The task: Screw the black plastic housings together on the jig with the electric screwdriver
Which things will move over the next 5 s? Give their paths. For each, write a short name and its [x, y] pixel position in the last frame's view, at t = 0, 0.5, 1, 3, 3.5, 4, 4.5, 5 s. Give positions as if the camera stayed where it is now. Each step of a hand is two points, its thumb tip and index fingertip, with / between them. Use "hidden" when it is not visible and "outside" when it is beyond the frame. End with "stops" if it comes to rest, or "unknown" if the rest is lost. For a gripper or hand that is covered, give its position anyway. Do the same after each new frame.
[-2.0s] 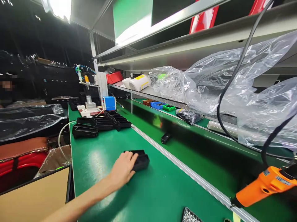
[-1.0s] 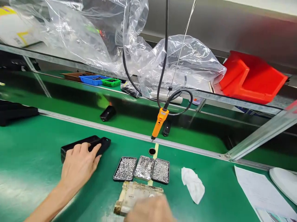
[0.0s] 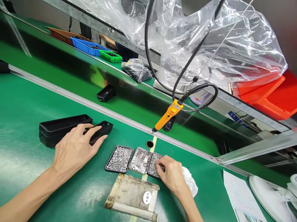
black plastic housing: [100, 132] [99, 132] [99, 132] [99, 138] [100, 141] [96, 134] [150, 186] [155, 199]
left hand: [104, 133]/[100, 126] [103, 132]/[100, 127] [103, 132]/[99, 127] [90, 133]/[102, 133] [81, 141]/[100, 134] [81, 134]/[89, 136] [131, 186]/[143, 189] [134, 204]/[149, 182]

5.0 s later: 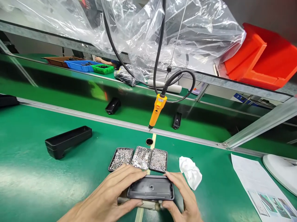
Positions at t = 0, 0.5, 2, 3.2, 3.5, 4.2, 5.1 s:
left hand: [135, 196]/[144, 174] [134, 197]/[144, 175] [138, 157]/[136, 158] [144, 178]/[140, 187] [136, 182]/[144, 185] [137, 218]/[152, 189] [126, 157]/[127, 160]
right hand: [165, 201]/[166, 175] [161, 208]/[160, 182] [171, 186]/[166, 173] [172, 180]/[166, 172] [173, 179]/[166, 172] [172, 178]/[166, 171] [152, 114]/[156, 110]

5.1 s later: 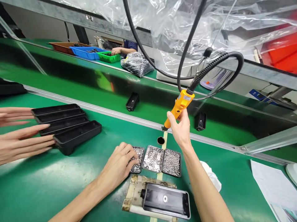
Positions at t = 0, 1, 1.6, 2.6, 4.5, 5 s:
orange electric screwdriver: [179, 109] [222, 148] [221, 152] [204, 130] [181, 123] [189, 125]
left hand: [136, 158]/[137, 160] [152, 169]/[157, 160] [150, 167]/[155, 158] [153, 180]/[150, 155] unknown
right hand: [169, 112]/[172, 107] [199, 136]/[193, 144] [195, 140]/[190, 150] [183, 120]/[182, 126] [167, 116]/[170, 121] [173, 116]/[175, 121]

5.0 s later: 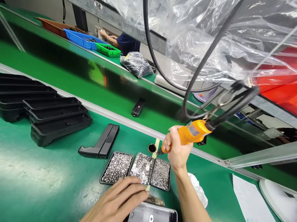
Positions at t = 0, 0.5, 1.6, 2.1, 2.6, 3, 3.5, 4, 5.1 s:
black plastic housing: [152, 215] outside outside outside [147, 211] [145, 201] [164, 184] [138, 186] [147, 176]
orange electric screwdriver: [186, 136] hidden hidden [266, 190] [185, 123] stops
white wiping cloth: [199, 190] [199, 190] [199, 190] [199, 190] [195, 194] [163, 196] [146, 214] [194, 180] [149, 200]
left hand: outside/[150, 195] outside/[150, 197] outside/[145, 207] outside/[150, 202] unknown
right hand: [174, 126]/[174, 131] [206, 200]/[199, 208] outside [226, 168]/[217, 155] [198, 188]/[194, 181] [176, 196]/[170, 196] [155, 193]/[152, 204] [201, 185]/[206, 180] [153, 199]/[146, 199]

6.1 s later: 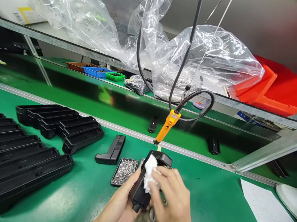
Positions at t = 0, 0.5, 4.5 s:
black plastic housing: [146, 179] [150, 178] [96, 104]
black plastic housing: [113, 152] [113, 152] [119, 144]
white wiping cloth: [150, 173] [155, 175] [194, 182]
left hand: [143, 169]/[152, 170] [144, 171]/[152, 171] [123, 149]/[118, 137]
right hand: [156, 181]/[154, 177] [154, 184]/[150, 189] [196, 187]/[198, 178]

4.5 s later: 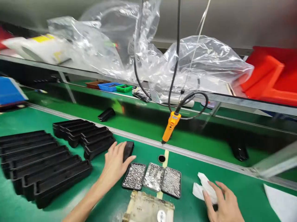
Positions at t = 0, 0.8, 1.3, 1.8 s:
left hand: [131, 155]/[126, 143] [132, 157]/[129, 148] stops
right hand: [206, 194]/[209, 185] [170, 184]/[167, 185] [168, 217]/[167, 220] [168, 219]/[162, 218]

